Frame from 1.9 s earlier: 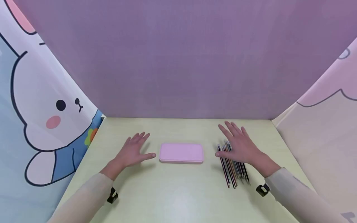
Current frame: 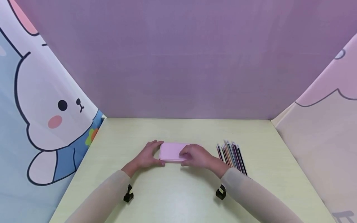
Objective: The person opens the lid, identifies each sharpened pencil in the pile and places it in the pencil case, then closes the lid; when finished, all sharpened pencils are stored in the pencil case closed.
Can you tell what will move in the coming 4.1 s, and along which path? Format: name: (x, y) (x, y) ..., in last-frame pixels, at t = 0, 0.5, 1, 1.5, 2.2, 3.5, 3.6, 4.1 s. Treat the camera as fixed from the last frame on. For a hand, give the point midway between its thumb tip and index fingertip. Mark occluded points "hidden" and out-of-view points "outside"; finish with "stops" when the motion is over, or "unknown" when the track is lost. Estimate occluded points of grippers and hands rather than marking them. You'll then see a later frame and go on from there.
right hand: (179, 161) (180, 160) (182, 156) (181, 154) (181, 153) (197, 149) (198, 146) (200, 132)

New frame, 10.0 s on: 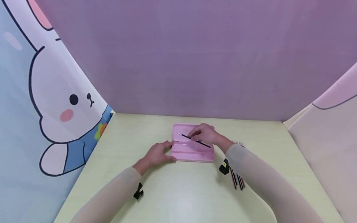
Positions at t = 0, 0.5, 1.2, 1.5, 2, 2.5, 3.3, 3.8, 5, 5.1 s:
black sharpened pencil: (195, 140) (193, 147) (194, 151) stops
right hand: (189, 138) (185, 146) (187, 152) (186, 151) (189, 149) (212, 143) (245, 150) (249, 158) stops

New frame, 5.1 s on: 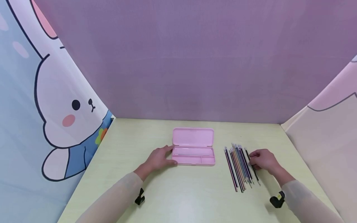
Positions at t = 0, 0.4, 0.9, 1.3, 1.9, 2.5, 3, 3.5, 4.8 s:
dark sharpened pencil: (253, 167) (248, 153) (220, 141) (199, 140) (194, 150) stops
right hand: (250, 159) (244, 148) (215, 137) (195, 140) (188, 150) (188, 153) (189, 152) (203, 144) (244, 152)

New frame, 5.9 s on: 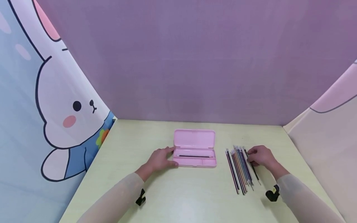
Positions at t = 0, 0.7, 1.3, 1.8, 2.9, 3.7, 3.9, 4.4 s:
striped sharpened pencil: (253, 167) (241, 150) (206, 143) (194, 147) (193, 153) stops
right hand: (248, 157) (233, 142) (199, 140) (188, 146) (187, 153) (192, 151) (198, 146) (228, 144)

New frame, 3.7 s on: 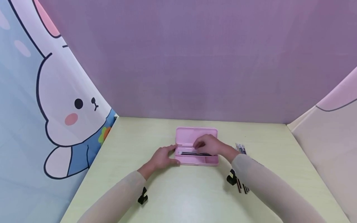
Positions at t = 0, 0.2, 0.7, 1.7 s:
right hand: (194, 150) (200, 146) (231, 143) (248, 156)

